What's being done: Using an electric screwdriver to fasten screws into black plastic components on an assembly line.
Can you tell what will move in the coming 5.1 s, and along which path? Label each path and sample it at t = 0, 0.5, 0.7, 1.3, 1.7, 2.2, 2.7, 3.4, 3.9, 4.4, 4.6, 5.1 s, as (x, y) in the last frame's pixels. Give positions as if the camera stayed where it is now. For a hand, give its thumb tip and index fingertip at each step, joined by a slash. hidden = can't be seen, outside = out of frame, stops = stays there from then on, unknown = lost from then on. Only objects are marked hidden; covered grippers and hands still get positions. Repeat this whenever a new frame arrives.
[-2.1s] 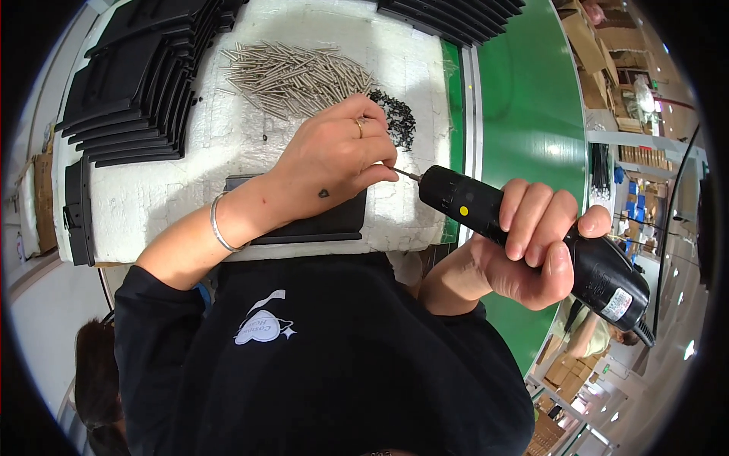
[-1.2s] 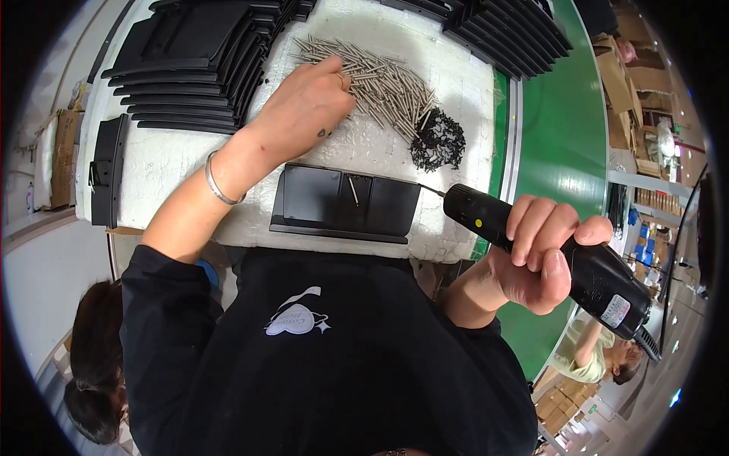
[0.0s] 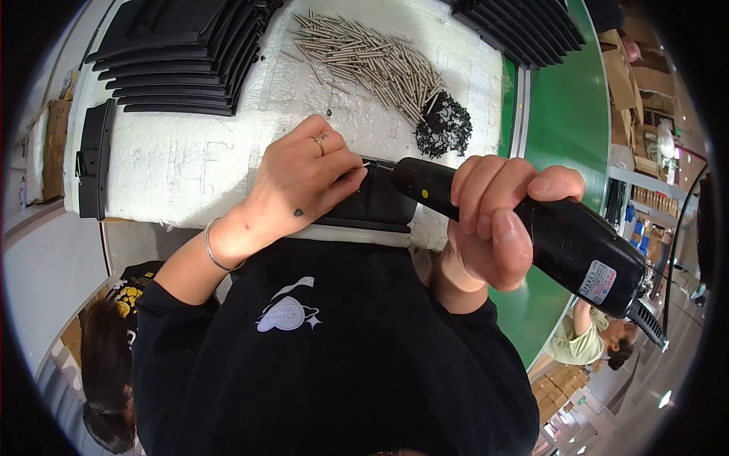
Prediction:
black electric screwdriver: (530, 228) (512, 222) (502, 227) (496, 208) (553, 182) (543, 182) (572, 212) (576, 239) (575, 246) (562, 236) (560, 234) (541, 230)
black plastic panel: (346, 196) (348, 197) (348, 197) (346, 198) (349, 201) (348, 176) (343, 181) stops
left hand: (353, 174)/(353, 167) (358, 175)/(357, 167) (359, 178)/(358, 170) (358, 185)/(356, 173) (342, 244)/(368, 186) (360, 188)/(370, 139) (431, 157)/(441, 143) (445, 165)/(448, 148) (434, 170)/(441, 159) (303, 82)/(324, 71) (296, 77)/(310, 71) (321, 146)/(329, 134)
right hand: (499, 223)/(548, 185) (454, 225)/(517, 183) (433, 226)/(495, 192) (421, 207)/(474, 165) (561, 168)/(587, 141) (536, 159)/(559, 137) (589, 212)/(612, 187) (599, 254)/(627, 233) (588, 269)/(620, 244) (576, 247)/(614, 215) (572, 247)/(612, 210) (542, 248)/(595, 210)

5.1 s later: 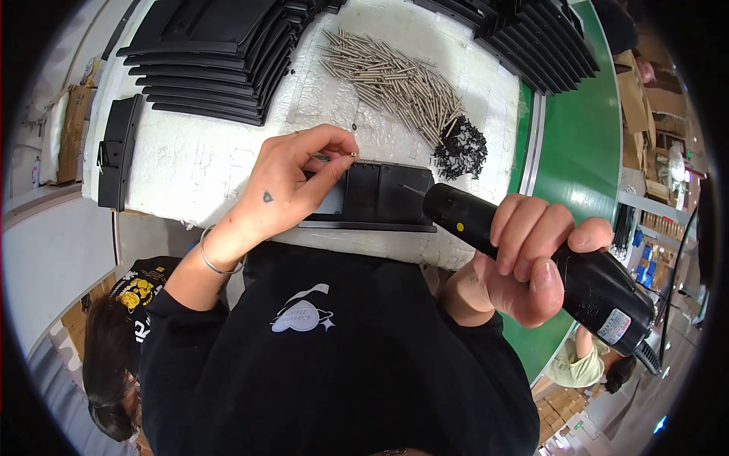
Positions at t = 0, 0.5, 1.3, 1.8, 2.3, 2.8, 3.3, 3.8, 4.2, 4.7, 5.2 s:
black electric screwdriver: (541, 253) (521, 228) (497, 199) (468, 200) (453, 194) (455, 203) (559, 209) (559, 226) (564, 258) (554, 248) (555, 262)
black plastic panel: (363, 195) (362, 195) (361, 198) (359, 199) (360, 199) (360, 197) (366, 206) (368, 217) stops
small metal spring: (354, 157) (354, 161) (353, 167) (354, 169) (357, 171) (359, 174) (353, 190) (355, 195) (357, 198) stops
left hand: (345, 162)/(353, 151) (338, 179)/(344, 168) (334, 184)/(344, 170) (337, 185)/(344, 170) (340, 191)/(350, 176) (350, 196)/(353, 185) (351, 243)/(387, 187) (409, 195)/(428, 165) (420, 195)/(429, 186) (381, 131)/(389, 118) (366, 119)/(367, 117)
right hand: (541, 270)/(592, 237) (512, 244)/(559, 184) (463, 209)/(522, 159) (440, 222)/(484, 154) (409, 206)/(458, 156) (368, 194)/(429, 156) (547, 187)/(577, 158) (553, 211)/(585, 183) (566, 274)/(609, 243) (560, 263)/(591, 233) (556, 277)/(591, 244)

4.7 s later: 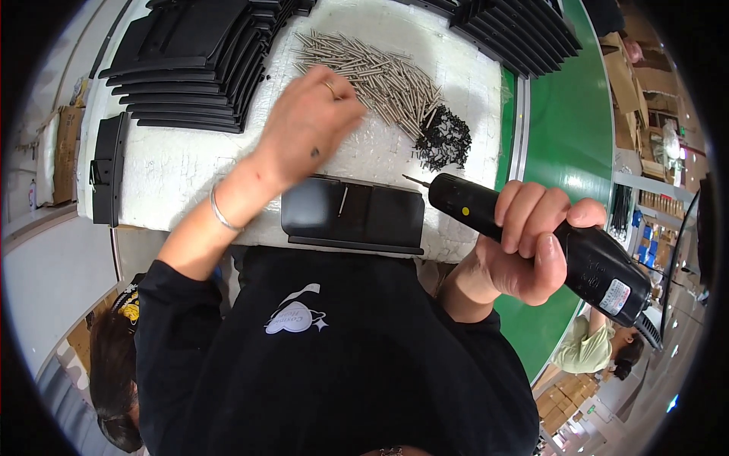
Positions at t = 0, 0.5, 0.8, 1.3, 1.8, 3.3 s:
black electric screwdriver: (542, 234) (544, 248) (518, 254) (505, 241) (482, 234) (574, 229)
black plastic panel: (352, 214) (352, 214) (357, 220) (359, 219) (357, 218) (94, 199)
small metal spring: (343, 202) (343, 202) hidden hidden hidden (105, 236)
small metal spring: hidden hidden (365, 188) (365, 190) (365, 191) (110, 251)
left hand: (360, 129)/(367, 115) (344, 117)/(344, 116) (350, 196)/(356, 188) (350, 201)/(357, 190) (354, 205)/(355, 196) (70, 264)/(124, 146)
right hand: (550, 249)/(581, 214) (546, 263)/(582, 226) (495, 265)/(553, 228) (481, 251)/(525, 203) (422, 239)/(474, 197) (599, 232)/(612, 214)

